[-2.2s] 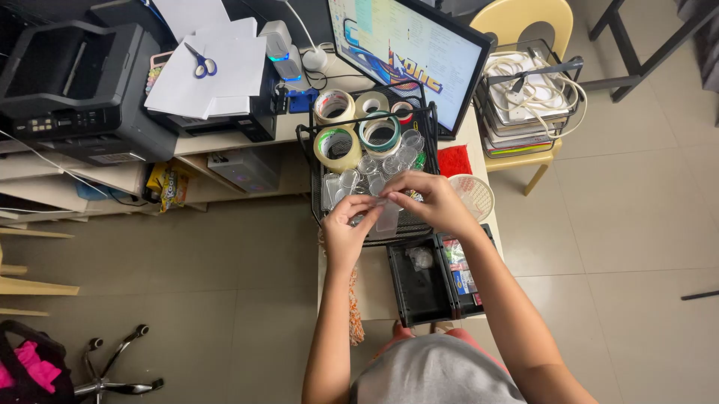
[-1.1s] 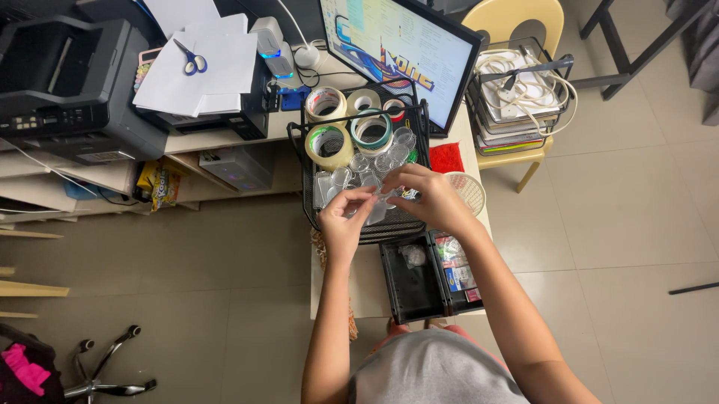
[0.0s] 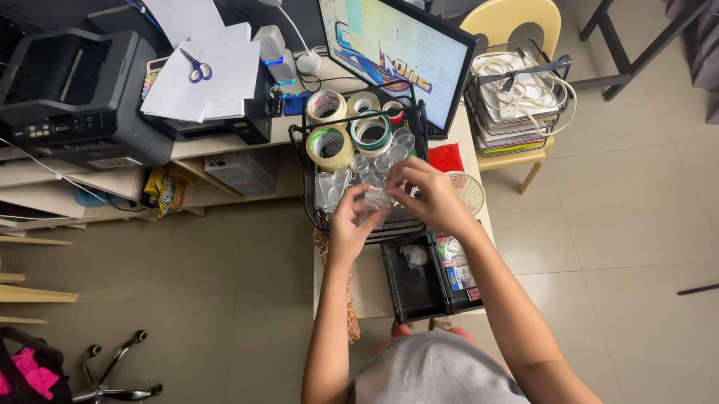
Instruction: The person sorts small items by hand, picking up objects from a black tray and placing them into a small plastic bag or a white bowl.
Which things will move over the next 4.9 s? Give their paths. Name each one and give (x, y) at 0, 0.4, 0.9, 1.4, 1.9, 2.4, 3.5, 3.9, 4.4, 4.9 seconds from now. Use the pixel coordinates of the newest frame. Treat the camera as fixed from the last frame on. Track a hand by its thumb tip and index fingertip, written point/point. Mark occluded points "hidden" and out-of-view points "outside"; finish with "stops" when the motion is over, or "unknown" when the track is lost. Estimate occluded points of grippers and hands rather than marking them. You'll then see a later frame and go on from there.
small clear zip bag: (375, 203) (380, 210) (386, 208) (386, 213) (386, 205) (390, 200) (385, 208) (388, 209) stops
left hand: (384, 211)/(373, 188) (390, 217)/(383, 193) (377, 202)/(379, 196) (377, 195)/(379, 190) (381, 190)/(382, 185) (388, 189)/(386, 184) (379, 182)/(379, 177) (392, 200)/(383, 169) (393, 206)/(390, 195) (388, 205)/(390, 200)
right hand: (390, 194)/(393, 187) (396, 201)/(394, 195) (396, 206)/(393, 198) (394, 204)/(392, 197) (392, 205)/(390, 196) (400, 193)/(400, 185) (385, 209)/(394, 201) (395, 203)/(399, 194) (399, 197)/(407, 179) (408, 203)/(407, 196)

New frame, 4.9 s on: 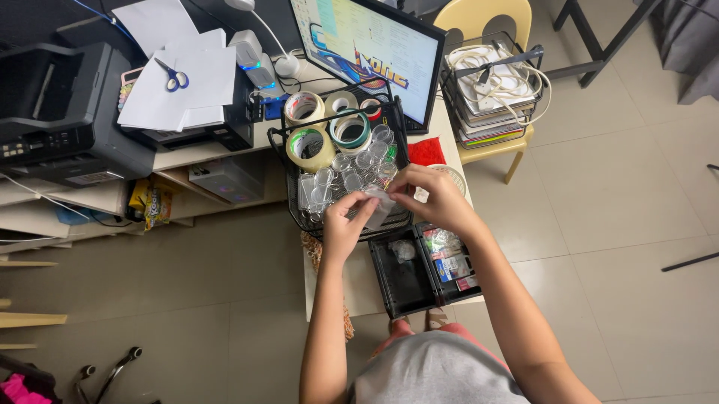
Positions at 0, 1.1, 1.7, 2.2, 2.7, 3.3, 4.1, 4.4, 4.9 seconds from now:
small clear zip bag: (379, 209) (375, 221) (376, 230) (362, 236) (363, 246) (366, 237) (362, 232) stops
left hand: (375, 202)/(377, 197) (371, 209)/(373, 204) (372, 220)/(369, 214) (356, 226)/(353, 223) (356, 240)/(353, 235) (363, 228)/(360, 225) (364, 220)/(365, 219) (364, 219)/(363, 220) (361, 216)/(359, 217)
right hand: (395, 198)/(394, 192) (389, 224)/(391, 214) (385, 223)/(390, 219) (378, 239)/(380, 234) (373, 243)/(377, 236) (375, 237)/(381, 232) (373, 234)/(372, 229) (372, 227)/(376, 223) (368, 233)/(374, 225)

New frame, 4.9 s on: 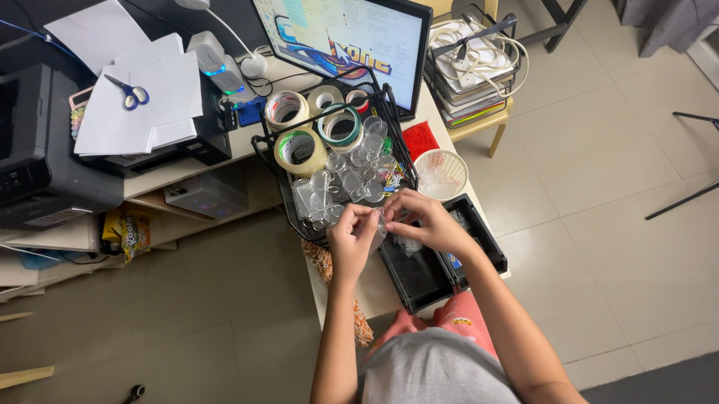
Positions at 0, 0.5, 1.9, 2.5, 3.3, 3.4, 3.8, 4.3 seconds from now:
left hand: (376, 213)/(373, 214) (376, 215)/(378, 214) (387, 227)/(378, 218) (392, 229)/(386, 222) (388, 222)/(379, 220) (387, 220)/(380, 221) (376, 219)/(366, 200) (387, 229)/(375, 204)
right hand: (388, 229)/(393, 220) (403, 222)/(406, 221) (396, 226)/(402, 218) (395, 226)/(400, 219) (398, 230)/(400, 223) (396, 230)/(401, 222) (399, 226)/(402, 220) (399, 220)/(401, 217)

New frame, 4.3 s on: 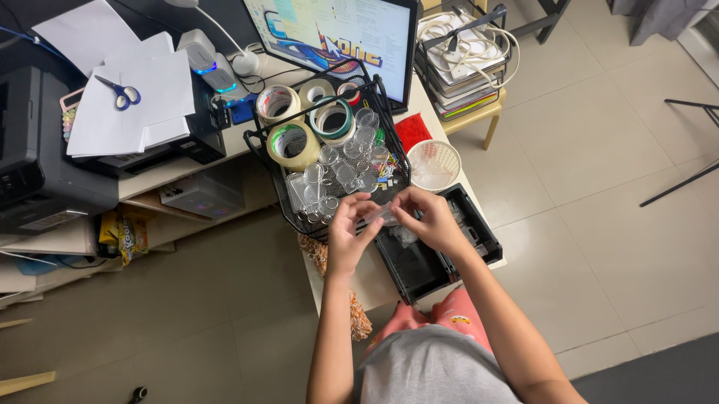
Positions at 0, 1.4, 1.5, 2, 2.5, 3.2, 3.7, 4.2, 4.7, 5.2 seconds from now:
small clear zip bag: (381, 215) (407, 236) (410, 244) (421, 246) (423, 244) (444, 202) (439, 201) (446, 186) stops
left hand: (381, 220)/(369, 194) (400, 243)/(387, 222) (402, 246)/(398, 230) (409, 246)/(405, 240) (411, 243)/(405, 237) (425, 233)/(424, 230) (423, 227)/(423, 224) (414, 207)/(414, 203) (353, 177)/(348, 166) (420, 167)/(421, 163)
right hand: (393, 210)/(396, 208) (406, 245)/(405, 228) (410, 249)/(408, 234) (418, 246)/(418, 238) (422, 246)/(424, 243) (449, 208)/(453, 209) (437, 215)/(444, 210) (432, 205)/(431, 193) (372, 156)/(366, 149) (419, 171)/(419, 157)

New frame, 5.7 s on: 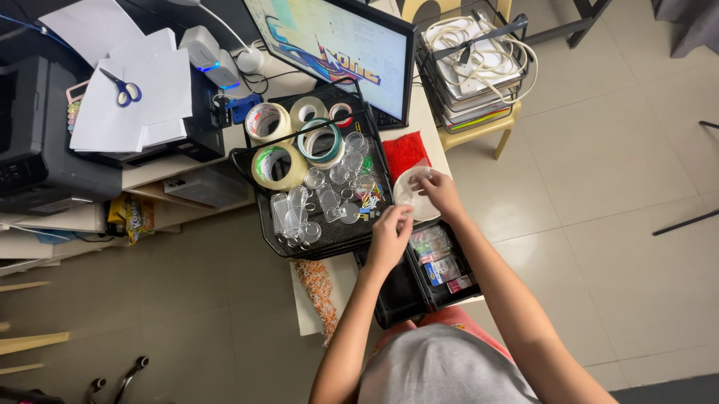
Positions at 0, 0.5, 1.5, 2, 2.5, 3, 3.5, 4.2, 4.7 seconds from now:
crinkled clear plastic bag: (416, 191) (422, 204) (399, 248) (421, 244) (426, 243) (434, 241) (434, 229) (428, 238) (431, 256)
left hand: (411, 219)/(411, 208) (409, 213)/(408, 207) (387, 249)/(384, 249) (421, 247)/(418, 242) (407, 237)/(410, 235) (414, 227)/(410, 222) (418, 216)/(408, 200) (418, 232)/(411, 225) (421, 243)/(413, 234)
right hand: (419, 177)/(413, 178) (445, 191)/(434, 186) (410, 242)/(411, 225) (423, 236)/(423, 237) (424, 194)/(421, 187) (434, 188)/(431, 176) (436, 181)/(435, 178) (431, 194)/(428, 183) (426, 239)/(424, 234)

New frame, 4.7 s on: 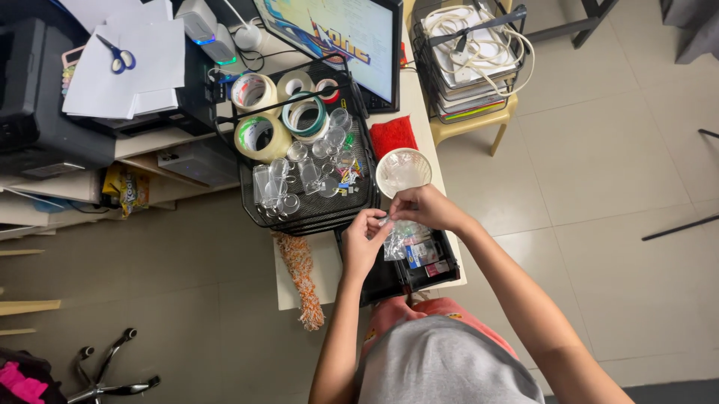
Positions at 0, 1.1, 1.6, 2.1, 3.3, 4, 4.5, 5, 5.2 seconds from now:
crinkled clear plastic bag: (399, 237) (300, 239) (304, 236) (301, 232) (302, 229) stops
round clear acrylic keychain: (328, 187) (328, 187) (328, 187) (329, 193) (316, 180) (301, 209) (298, 212) stops
left hand: (391, 224)/(384, 215) (285, 220)/(321, 226) (295, 219)/(326, 231) (287, 216)/(325, 227) (287, 209)/(324, 216) (292, 208)/(328, 217) (286, 207)/(324, 215) (292, 208)/(321, 216) (292, 208)/(321, 211)
right hand: (395, 220)/(393, 215) (303, 222)/(301, 219) (310, 224)/(310, 219) (325, 205)/(319, 179) (309, 190)/(312, 171) (304, 205)/(296, 194) (304, 211)/(300, 200) (297, 220)/(295, 207) (300, 213)/(298, 202)

